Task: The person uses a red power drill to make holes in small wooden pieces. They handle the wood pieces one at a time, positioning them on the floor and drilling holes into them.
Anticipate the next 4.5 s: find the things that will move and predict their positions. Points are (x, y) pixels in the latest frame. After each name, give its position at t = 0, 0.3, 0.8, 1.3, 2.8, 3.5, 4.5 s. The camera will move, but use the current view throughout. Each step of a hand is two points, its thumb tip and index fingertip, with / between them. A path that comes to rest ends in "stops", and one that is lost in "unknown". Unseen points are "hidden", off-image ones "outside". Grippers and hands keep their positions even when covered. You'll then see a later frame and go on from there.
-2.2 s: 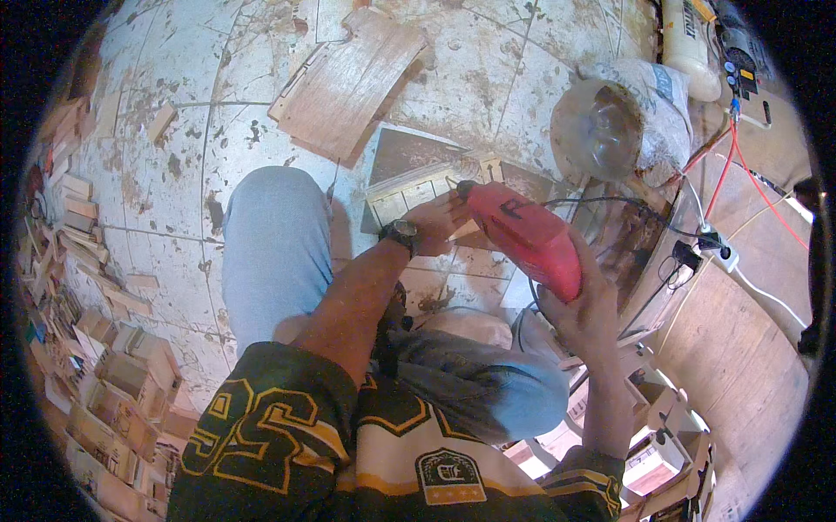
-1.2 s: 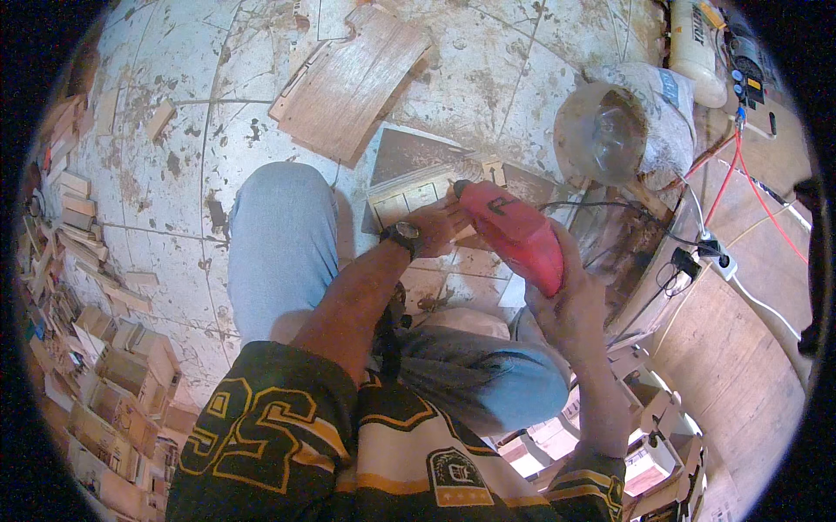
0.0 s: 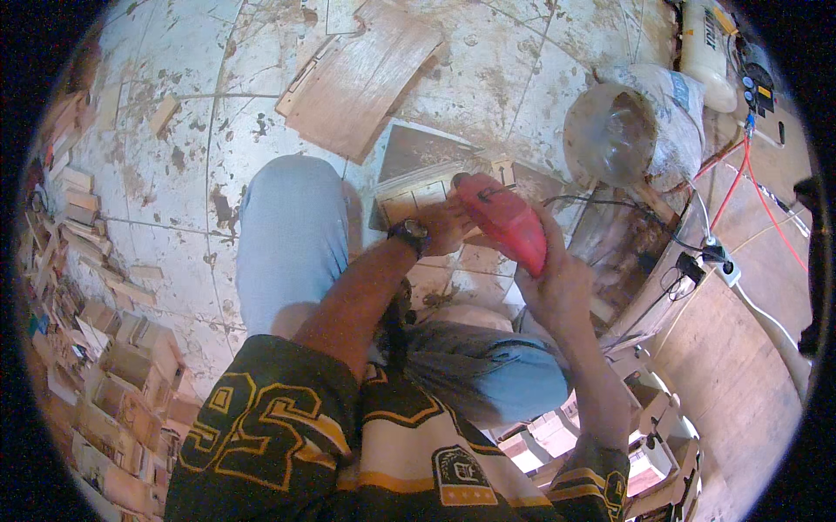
red power drill: (503, 219) (502, 213) (518, 232) (506, 254) (488, 247) (484, 250) (465, 235)
right hand: (523, 268)/(540, 206) (521, 264)/(539, 201) (535, 283)/(560, 216) (528, 312)/(547, 244) (511, 300)/(532, 232) (506, 308)/(520, 240) (487, 283)/(501, 220)

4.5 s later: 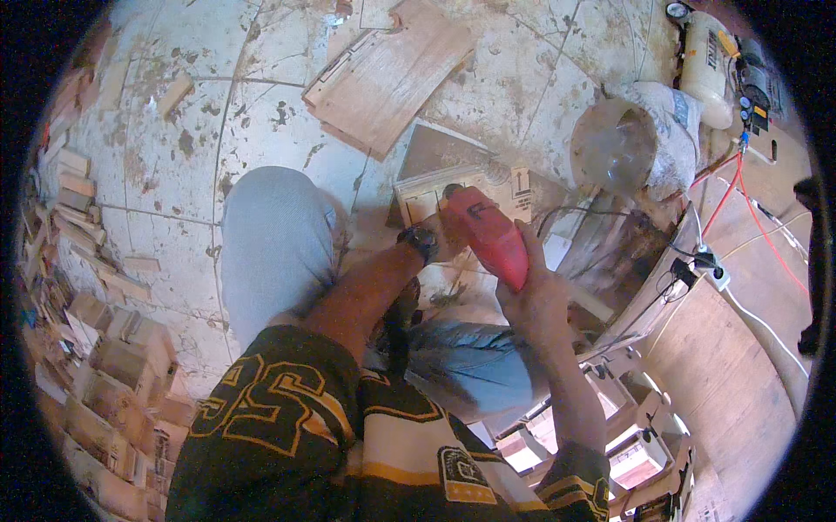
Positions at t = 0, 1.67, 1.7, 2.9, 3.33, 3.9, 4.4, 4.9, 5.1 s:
red power drill: (490, 235) (450, 288) (447, 291) (440, 243) (430, 262) (581, 293) (567, 242) (553, 230) (550, 244)
left hand: (478, 236)/(488, 221) (482, 239)/(493, 216) (483, 238)/(492, 216) (465, 231)/(481, 213) (476, 235)/(485, 215) (458, 236)/(482, 210) (450, 207)/(442, 155) (441, 204)/(425, 170) (447, 205)/(425, 171)
right hand: (509, 281)/(525, 223) (506, 318)/(520, 246) (505, 317)/(520, 244) (487, 316)/(493, 247) (483, 289)/(488, 224) (579, 326)/(612, 289) (543, 249)/(542, 234) (520, 232)/(519, 224) (492, 241)/(499, 239)

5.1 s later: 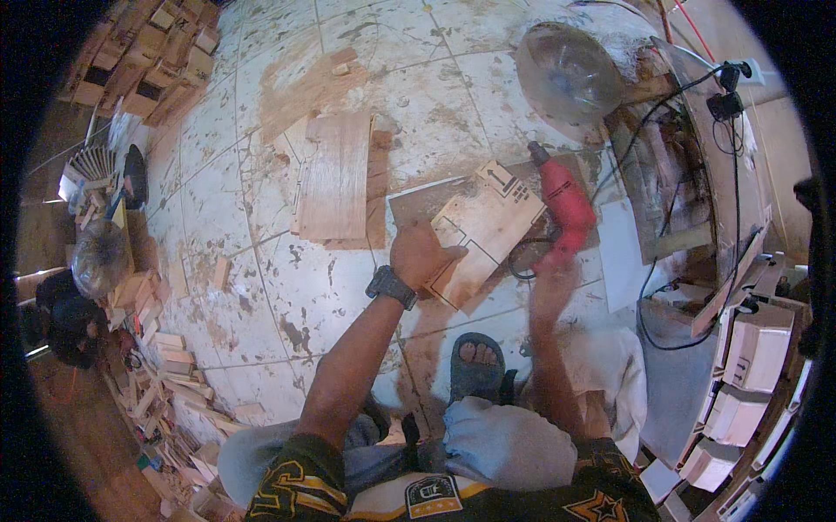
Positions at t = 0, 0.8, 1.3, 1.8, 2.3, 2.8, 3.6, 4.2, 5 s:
red power drill: (564, 196) (564, 196) (564, 196) (564, 196) (564, 196) (564, 196) (564, 196) (564, 196) (553, 181)
wooden panel stack printed with an arrow and rectangles: (481, 231) (504, 256) (325, 168) stops
wooden panel stack printed with black handling symbols: hidden (433, 239) (433, 239) (473, 236) (473, 235) (474, 236) (476, 235) (469, 238) (469, 238)
left hand: (465, 251)/(431, 235) (477, 269)/(447, 252) (318, 185)/(297, 178) (442, 252)/(425, 235) (435, 247)/(424, 235) (434, 247)/(421, 240) (457, 234)/(438, 222) (460, 235)/(436, 209) (475, 237)/(438, 214)
right hand: (544, 256)/(554, 251) (508, 291)/(521, 268) (342, 203)/(366, 184) (475, 269)/(485, 258) (440, 297)/(492, 261) (447, 298)/(482, 262) (478, 276)/(502, 250) (513, 262)/(542, 242) (590, 229)/(579, 219)

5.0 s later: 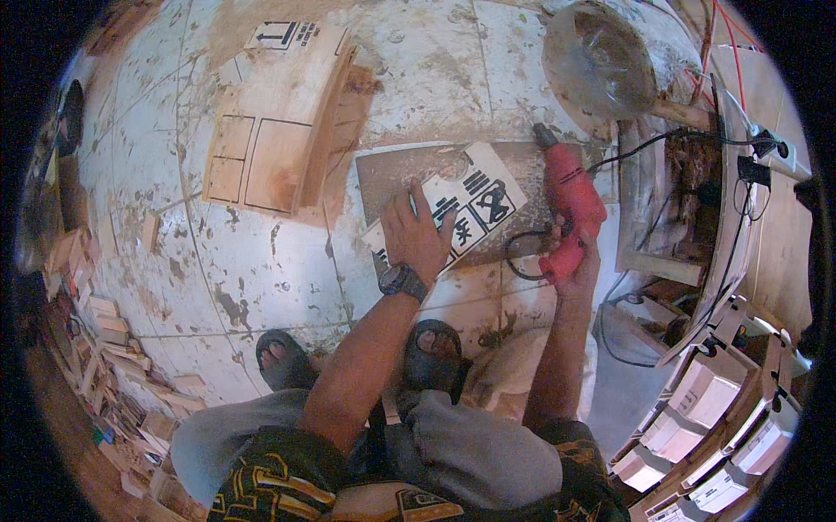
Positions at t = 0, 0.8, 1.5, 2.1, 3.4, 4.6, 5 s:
red power drill: (575, 189) (582, 231) (583, 218) (575, 216) (545, 190) (545, 238) (528, 231)
left hand: (452, 214)/(412, 180) (455, 210)/(415, 178) (458, 210)/(416, 178) (457, 209)/(416, 177) (460, 209)/(420, 177) (479, 246)/(462, 207) (478, 248)/(463, 209)
right hand: (581, 233)/(568, 216) (600, 282)/(618, 232) (603, 276)/(626, 208) (595, 275)/(616, 205) (590, 245)/(586, 168) (564, 301)/(593, 223) (557, 292)/(579, 214)

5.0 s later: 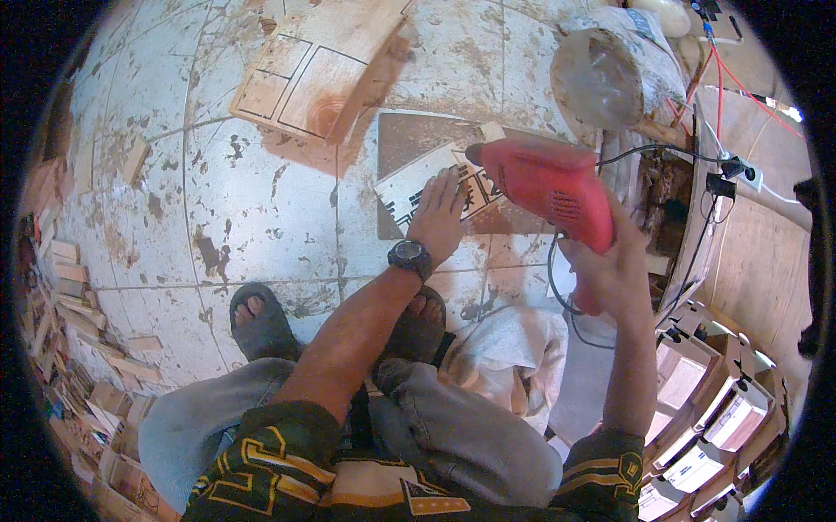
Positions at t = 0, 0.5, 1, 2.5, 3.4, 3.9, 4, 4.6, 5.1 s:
red power drill: (551, 187) (551, 184) (533, 171) (518, 212) (496, 219) (499, 203) (500, 199) (496, 217) (490, 244)
left hand: (470, 222)/(461, 184) (471, 221)/(461, 187) (468, 218)/(461, 186) (470, 220)/(463, 192) (460, 235)/(464, 214) (466, 228)/(469, 206) (469, 228)/(470, 206) (460, 224)/(467, 205) (468, 219)/(469, 189)
right hand: (567, 245)/(586, 184) (567, 242)/(588, 177) (560, 230)/(571, 164) (531, 276)/(566, 198) (504, 288)/(540, 216) (513, 269)/(541, 203) (514, 259)/(541, 190) (501, 295)/(539, 223) (502, 314)/(533, 241)

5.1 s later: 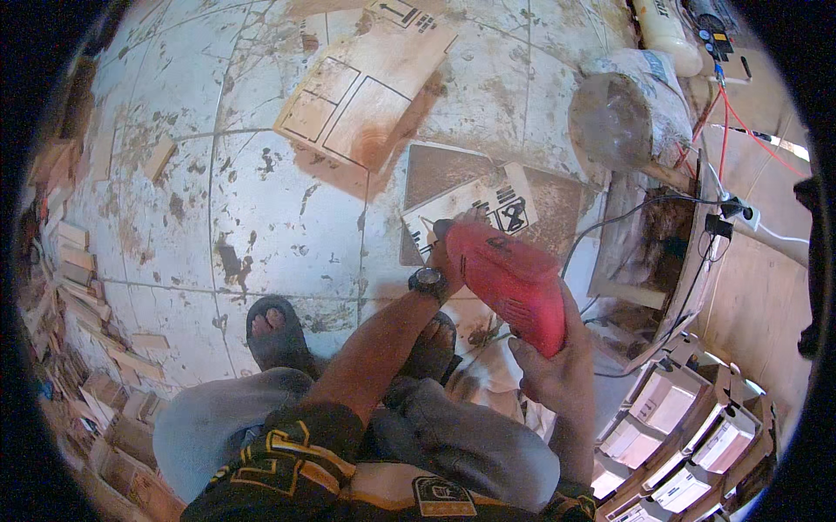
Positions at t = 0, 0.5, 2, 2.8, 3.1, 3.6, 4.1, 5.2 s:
red power drill: (511, 279) (479, 269) (458, 274) (597, 277) (599, 253) (567, 240) (581, 246) (581, 246)
wooden panel stack printed with black handling symbols: (470, 211) (470, 211) (470, 211) (470, 211) (469, 218) (502, 228) (523, 265) (554, 143)
left hand: (482, 249)/(484, 221) (483, 250)/(484, 223) (483, 255)/(480, 224) (485, 255)/(484, 218) (453, 229)/(432, 185) (470, 247)/(458, 217) (492, 312)/(509, 313) (467, 156)/(453, 119)
right hand: (518, 342)/(547, 279) (510, 335)/(539, 267) (494, 297)/(512, 228) (596, 310)/(610, 273) (589, 277)/(569, 261) (548, 264)/(539, 247) (553, 287)/(544, 267) (554, 162)/(582, 142)

